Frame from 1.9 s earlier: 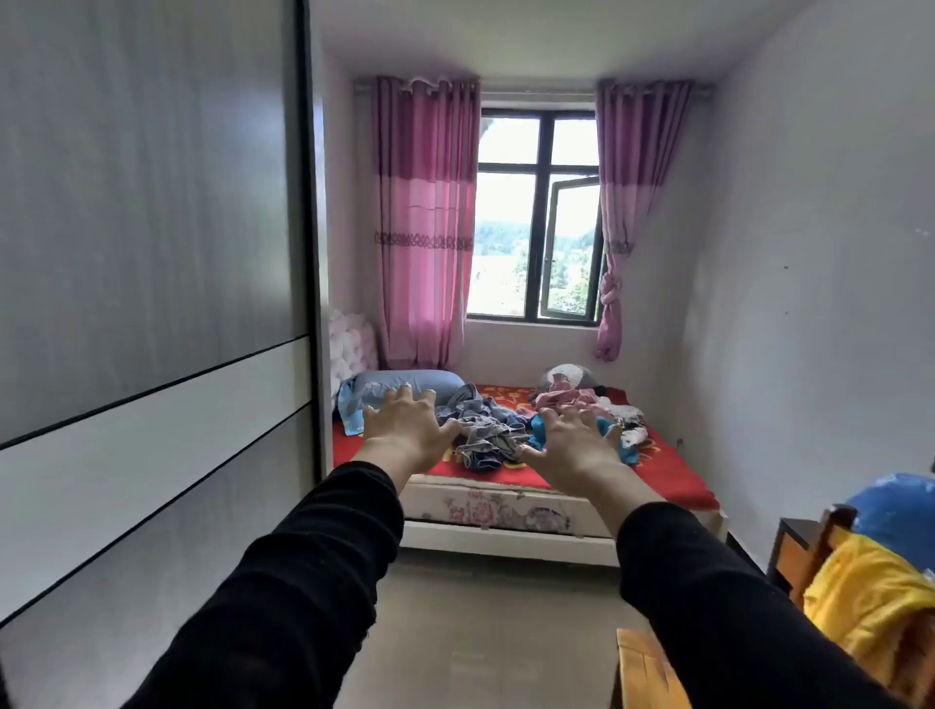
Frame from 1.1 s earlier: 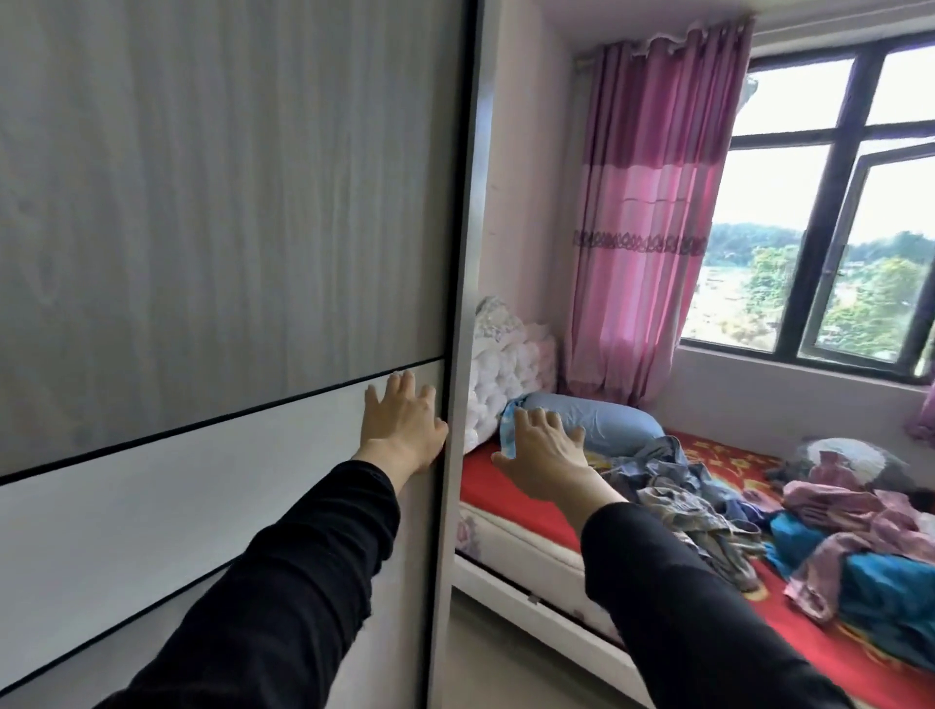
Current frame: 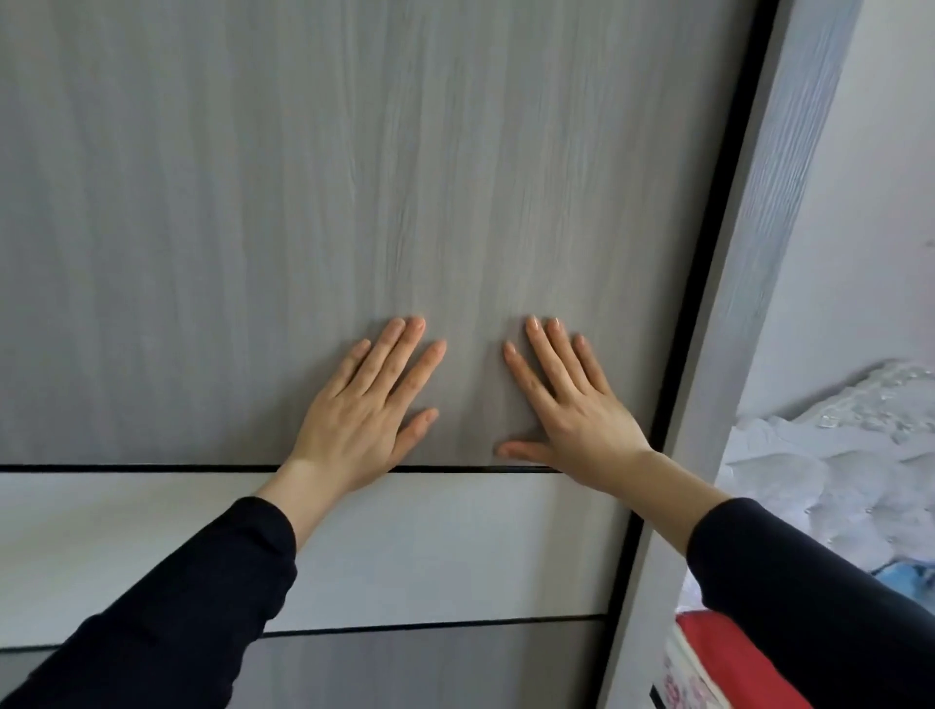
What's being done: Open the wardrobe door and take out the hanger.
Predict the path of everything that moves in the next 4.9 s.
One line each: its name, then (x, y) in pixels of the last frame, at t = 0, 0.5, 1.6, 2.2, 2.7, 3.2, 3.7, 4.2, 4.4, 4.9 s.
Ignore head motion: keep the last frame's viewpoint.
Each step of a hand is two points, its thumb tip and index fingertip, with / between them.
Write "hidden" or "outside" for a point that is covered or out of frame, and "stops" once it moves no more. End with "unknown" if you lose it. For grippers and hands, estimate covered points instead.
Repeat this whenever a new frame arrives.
grey sliding wardrobe door: (336, 365) (217, 367) outside outside outside outside hidden hidden hidden hidden
green wire hanger: hidden hidden (359, 301) (359, 301) (359, 301) (359, 301) (410, 297) (395, 287) (381, 276) (373, 290)
left hand: (432, 401)/(431, 334) (317, 394)/(307, 325) outside outside outside (272, 314)/(287, 265) (311, 222)/(316, 163) (313, 227)/(319, 168) (318, 230)/(320, 165) (288, 226)/(297, 165)
right hand: (498, 441)/(516, 338) (400, 439)/(406, 333) outside outside outside (356, 330)/(363, 305) (422, 257)/(419, 238) (401, 237)/(412, 240) (395, 229)/(402, 237) (387, 244)/(390, 246)

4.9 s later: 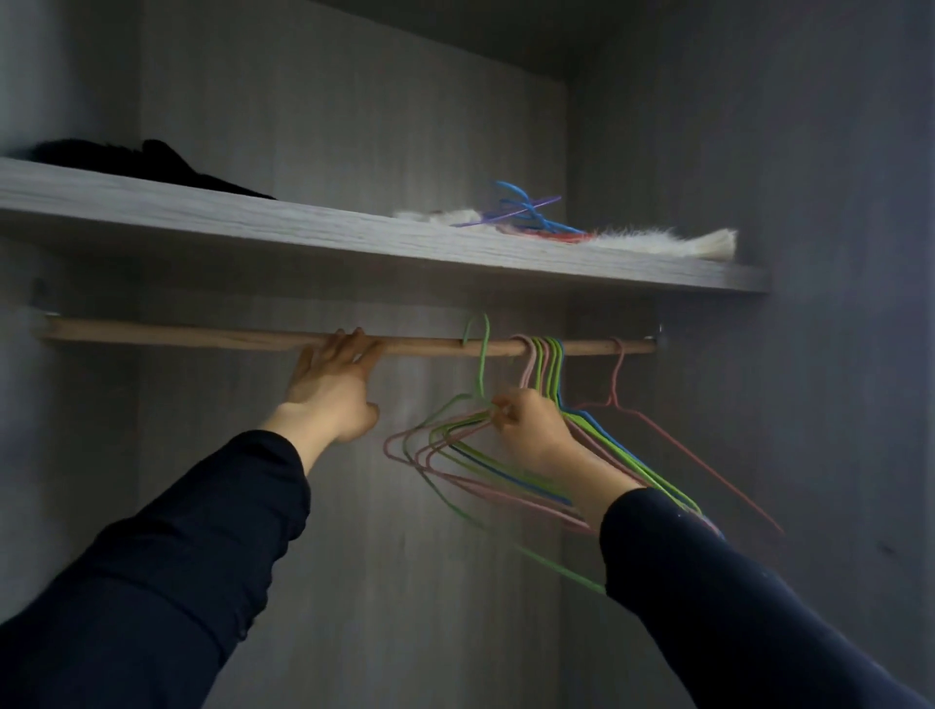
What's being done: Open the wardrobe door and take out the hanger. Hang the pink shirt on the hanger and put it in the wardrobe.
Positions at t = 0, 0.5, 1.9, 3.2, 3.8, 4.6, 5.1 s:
green wire hanger: (489, 468) (464, 456) hidden hidden hidden hidden hidden
left hand: (371, 402)/(379, 331) (362, 403)/(374, 334) outside unknown
right hand: (497, 412)/(491, 411) (478, 408)/(473, 414) unknown

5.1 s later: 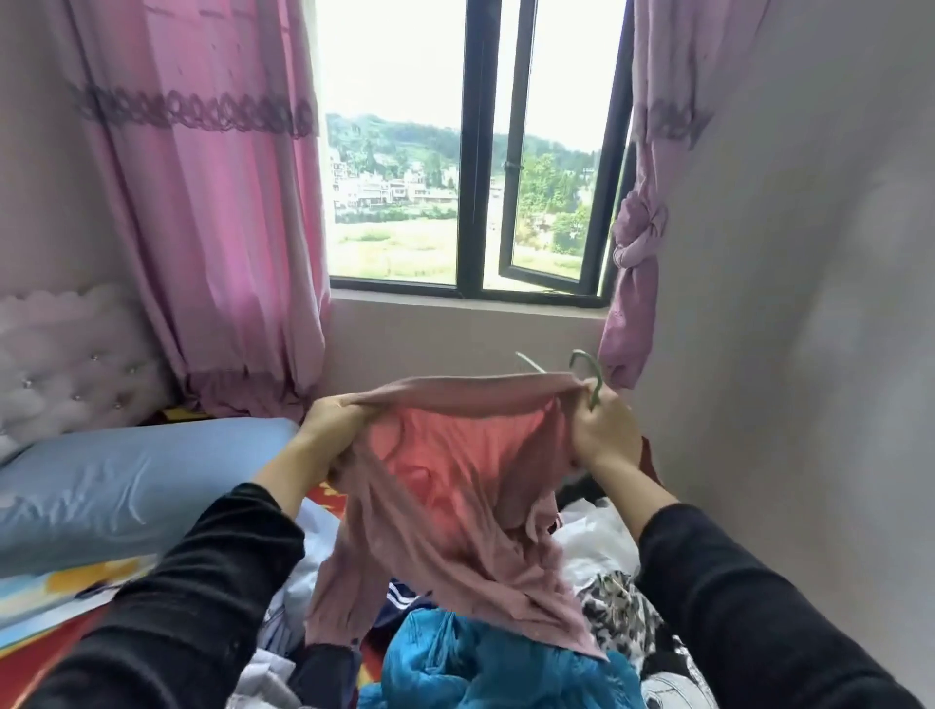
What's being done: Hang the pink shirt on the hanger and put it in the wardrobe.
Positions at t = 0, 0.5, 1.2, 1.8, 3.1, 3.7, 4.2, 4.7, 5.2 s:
green wire hanger: (581, 395) (547, 488) (362, 525) outside outside outside outside hidden hidden
pink button-up shirt: (453, 504) (443, 583) (303, 607) outside outside outside outside outside hidden
left hand: (386, 405)/(386, 413) (384, 454)/(388, 466) outside/(52, 331) outside outside outside outside unknown
right hand: (585, 386)/(577, 396) (560, 446)/(556, 449) (342, 466)/(360, 491) outside outside (238, 574)/(230, 583) outside outside unknown

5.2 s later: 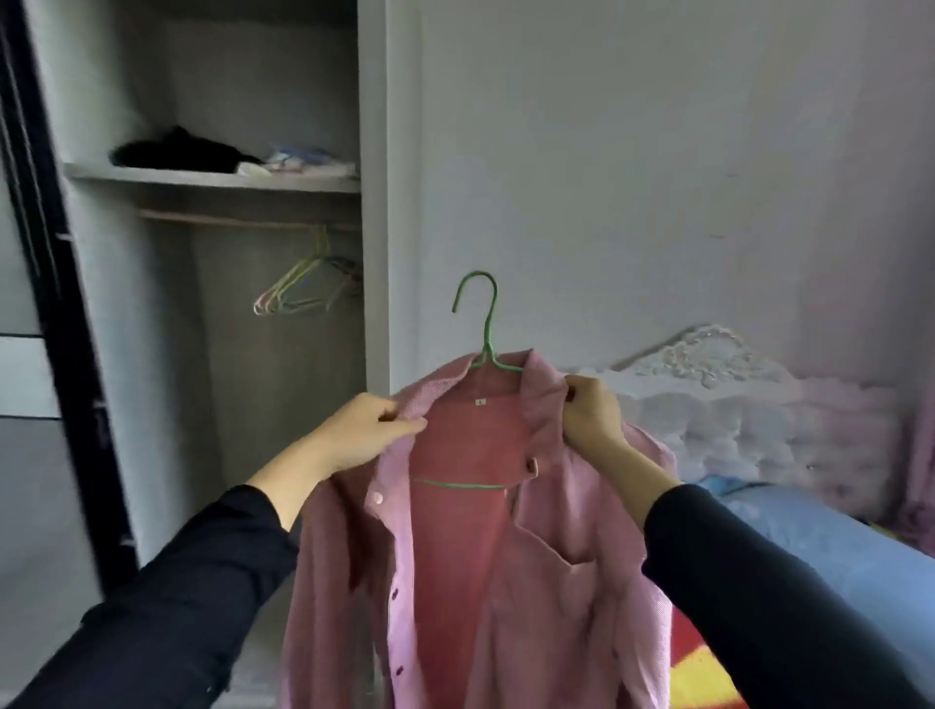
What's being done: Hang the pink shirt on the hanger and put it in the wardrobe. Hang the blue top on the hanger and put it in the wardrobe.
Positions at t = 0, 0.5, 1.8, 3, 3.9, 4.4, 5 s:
green wire hanger: (475, 417) (306, 400) (212, 317) (185, 244) (167, 239) (156, 237) (156, 237)
pink button-up shirt: (475, 541) (292, 501) (202, 383) (180, 292) (148, 267) stops
left hand: (426, 421)/(422, 438) (233, 382)/(221, 394) (179, 322)/(185, 317) (150, 216)/(154, 207) (168, 222)/(169, 204) (232, 227)/(237, 212) (235, 227)/(239, 216)
right hand: (558, 398)/(554, 411) (368, 390)/(363, 402) (217, 322)/(221, 324) (180, 247)/(186, 255) (182, 254)/(191, 258) (280, 261)/(286, 257) (289, 251)/(297, 248)

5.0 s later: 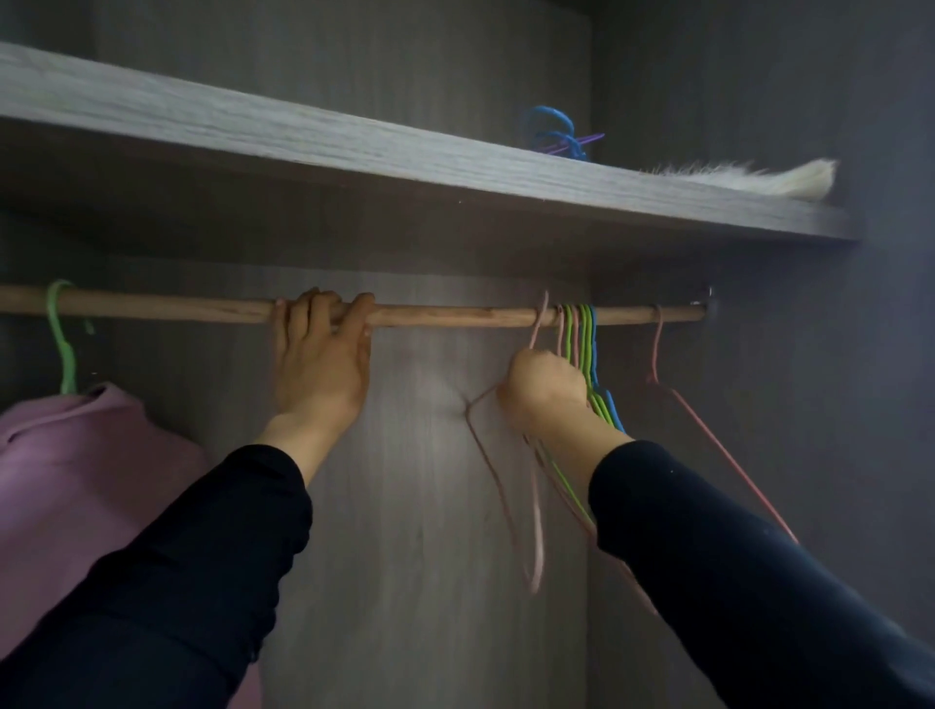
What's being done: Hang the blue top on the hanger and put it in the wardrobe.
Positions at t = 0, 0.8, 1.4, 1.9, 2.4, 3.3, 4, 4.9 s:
pale pink wire hanger: (519, 453) (563, 643) hidden hidden hidden hidden hidden hidden
left hand: (359, 327)/(361, 297) (449, 439)/(438, 384) outside unknown
right hand: (512, 379)/(516, 369) (581, 568)/(563, 562) unknown

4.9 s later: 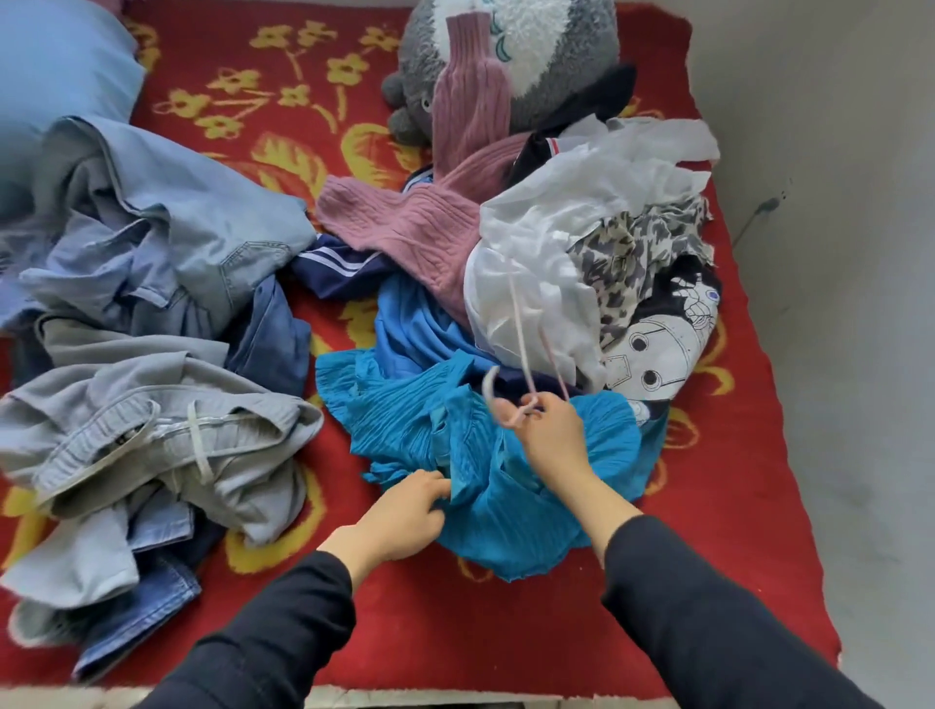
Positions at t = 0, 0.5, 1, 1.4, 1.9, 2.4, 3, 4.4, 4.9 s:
pale pink wire hanger: (544, 395) (543, 417) (621, 378) outside hidden hidden outside hidden outside
blue top: (482, 468) (476, 473) (482, 432) (512, 328) outside (563, 205) (445, 304) (449, 379) (463, 367)
left hand: (432, 511)/(457, 508) (445, 411)/(415, 365) (359, 282)/(350, 306) outside unknown
right hand: (496, 399)/(516, 413) (523, 455)/(522, 466) (614, 370)/(608, 382) outside unknown

